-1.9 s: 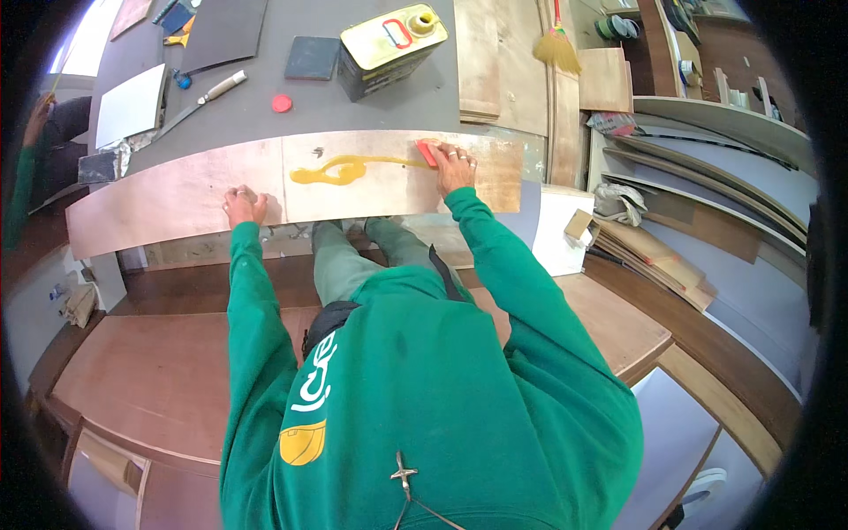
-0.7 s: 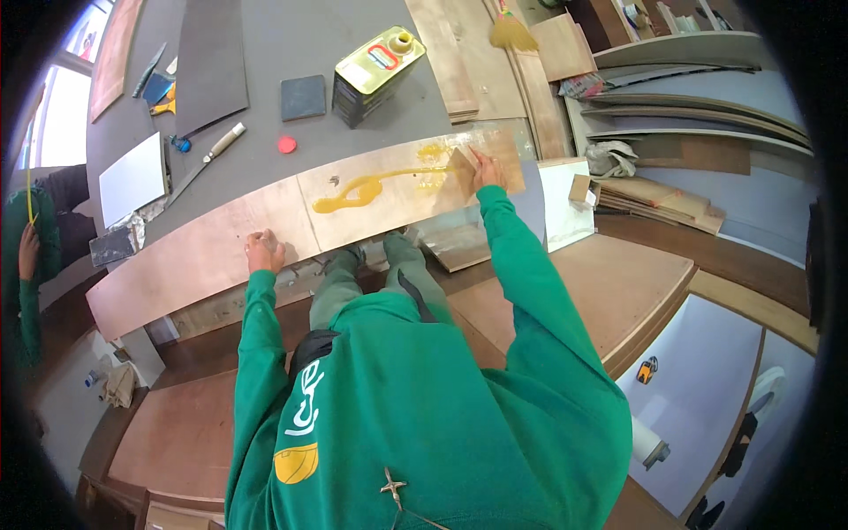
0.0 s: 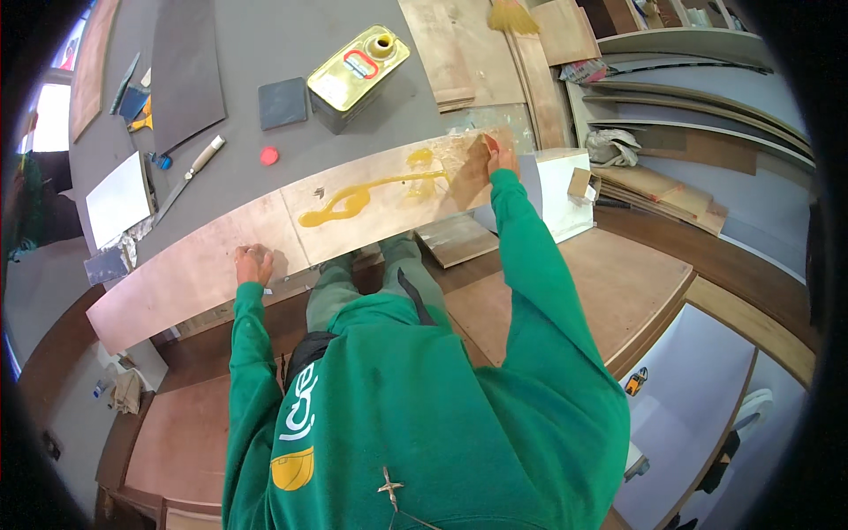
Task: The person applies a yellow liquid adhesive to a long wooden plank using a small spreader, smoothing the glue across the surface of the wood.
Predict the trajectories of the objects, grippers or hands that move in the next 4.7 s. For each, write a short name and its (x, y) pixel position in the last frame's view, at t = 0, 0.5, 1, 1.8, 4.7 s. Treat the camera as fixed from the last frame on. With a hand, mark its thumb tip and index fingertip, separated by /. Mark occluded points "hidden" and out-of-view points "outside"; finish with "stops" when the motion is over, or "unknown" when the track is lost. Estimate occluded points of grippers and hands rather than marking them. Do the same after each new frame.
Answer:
small red glue spreader: (489, 144) (483, 140) (484, 141) (457, 186) (428, 187)
right hand: (495, 149)/(492, 141) (485, 148)/(483, 138) (486, 149)/(486, 139) (447, 197)/(449, 174) (439, 196)/(433, 182)

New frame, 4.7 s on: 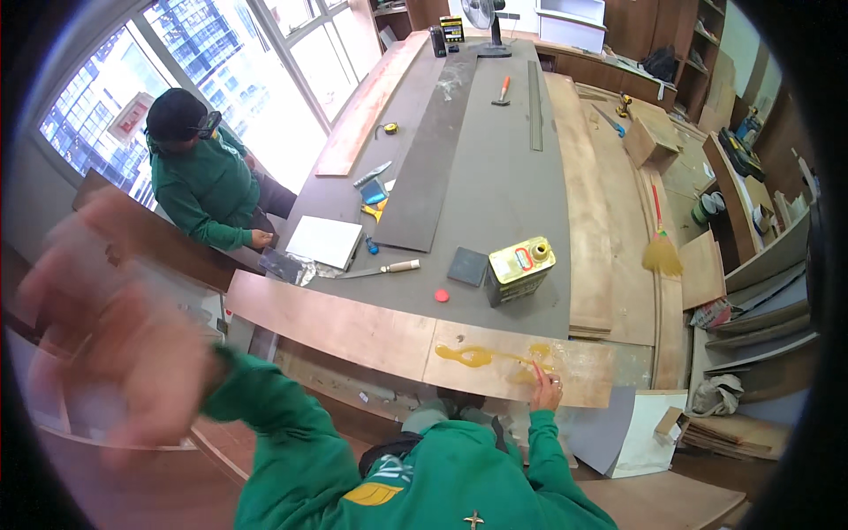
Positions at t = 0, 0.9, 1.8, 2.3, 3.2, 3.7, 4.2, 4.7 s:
small red glue spreader: (538, 372) (551, 390) (550, 386) (554, 383) (555, 386) (548, 380) stops
left hand: (201, 364)/(148, 238) (411, 397)/(408, 391) (415, 399)/(414, 394) (411, 388)/(409, 382) (410, 394)/(409, 389) stops

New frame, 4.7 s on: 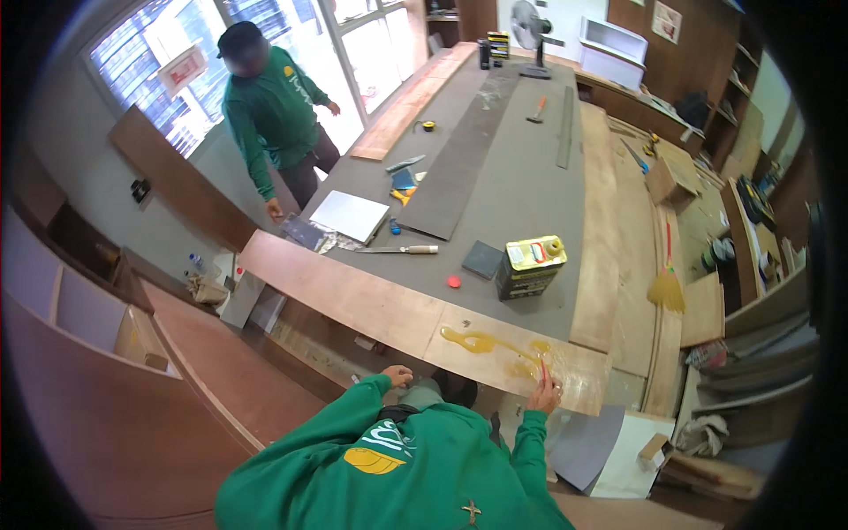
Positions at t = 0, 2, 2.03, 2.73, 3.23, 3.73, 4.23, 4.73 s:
small red glue spreader: (545, 374) (549, 369) (549, 368) (560, 381) (549, 373) (564, 364) (544, 368) (543, 371)
left hand: (412, 377)/(412, 373) (343, 238)/(380, 218) (349, 237)/(385, 219) (385, 327)/(385, 330) (395, 367)/(392, 367) stops
right hand: (543, 383)/(547, 368) (548, 376)/(551, 362) (548, 376)/(551, 362) (556, 386)/(560, 371) (546, 380)/(550, 365) (565, 378)/(568, 365) (550, 378)/(549, 367) (552, 380)/(547, 368)

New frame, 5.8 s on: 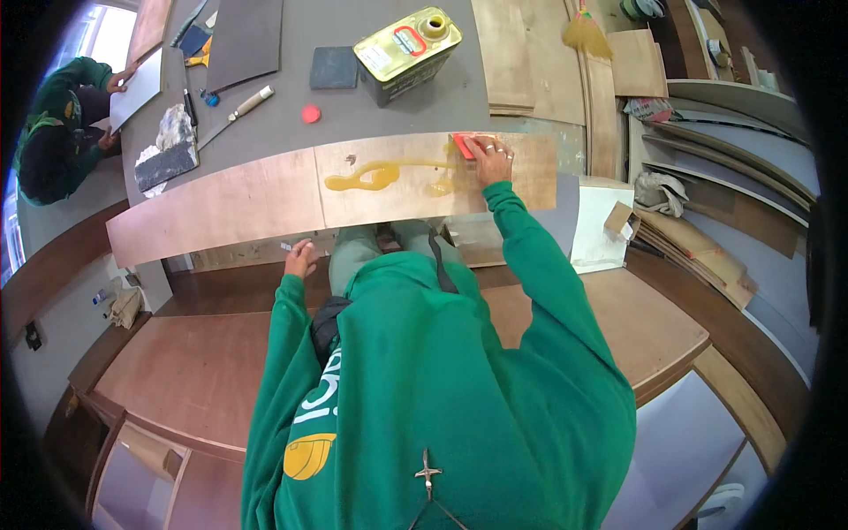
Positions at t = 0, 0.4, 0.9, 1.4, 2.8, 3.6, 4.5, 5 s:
small red glue spreader: (462, 146) (464, 149) (470, 149) (488, 143) (472, 191) (437, 156) stops
right hand: (479, 154)/(468, 138) (480, 158)/(469, 143) (484, 159)/(476, 143) (498, 156)/(496, 141) (488, 197)/(475, 186) (451, 163)/(441, 148) stops

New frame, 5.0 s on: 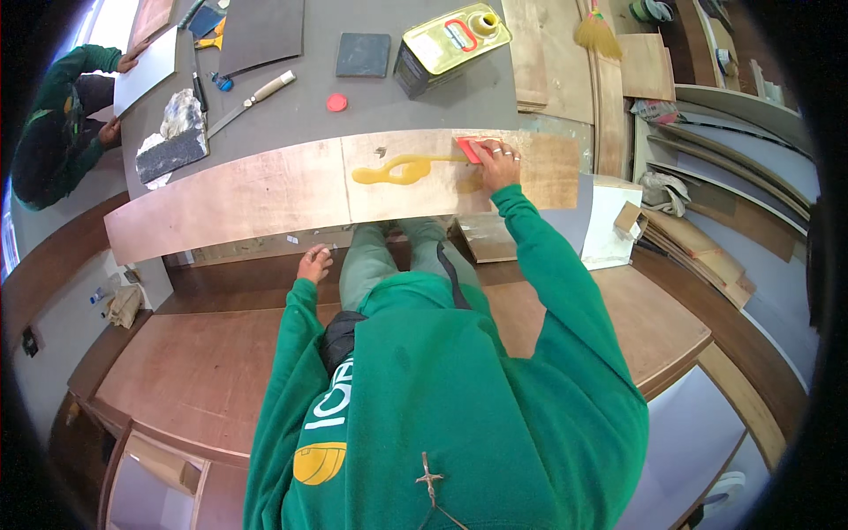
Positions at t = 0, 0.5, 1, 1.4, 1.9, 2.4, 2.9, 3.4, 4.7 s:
small red glue spreader: (468, 150) (481, 146) (461, 141) (480, 139) (481, 137) (465, 149) (464, 157) (488, 224) (444, 143)
left hand: (326, 250)/(325, 245) (326, 246)/(324, 243) (331, 243)/(330, 240) (331, 246)/(330, 242) (272, 217)/(269, 202) (312, 254)/(308, 248) (312, 253)/(309, 247) (294, 235)/(294, 229) (286, 251)/(286, 247)
right hand: (485, 160)/(473, 141) (492, 160)/(487, 139) (473, 158)/(469, 138) (489, 152)/(489, 135) (483, 148)/(486, 131) (481, 159)/(472, 142) (483, 169)/(467, 155) (506, 233)/(492, 220) (461, 152)/(448, 135)

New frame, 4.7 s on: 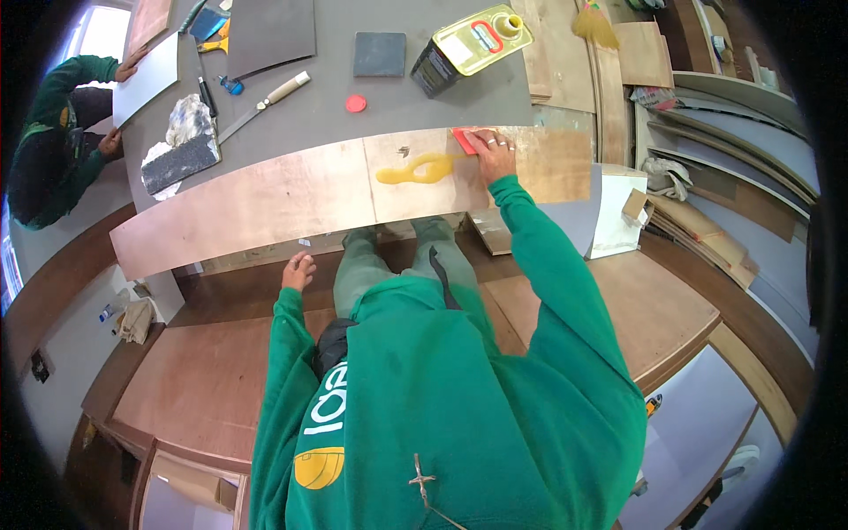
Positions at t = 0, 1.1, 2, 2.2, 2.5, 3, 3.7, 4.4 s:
small red glue spreader: (464, 142) (456, 144) (475, 189) (480, 221) (465, 173) (453, 163) (478, 140) (443, 137)
left hand: (307, 257)/(306, 252) (310, 252)/(310, 247) (309, 249)/(308, 245) (310, 246)/(310, 243) (308, 246)/(307, 243) (301, 260)/(301, 256) (285, 252)/(287, 249) (288, 257)/(290, 254)
right hand: (481, 149)/(468, 134) (469, 158)/(463, 140) (491, 196)/(478, 185) (498, 229)/(485, 216) (487, 182)/(471, 165) (473, 172)/(458, 157) (484, 157)/(482, 140) (449, 150)/(443, 132)

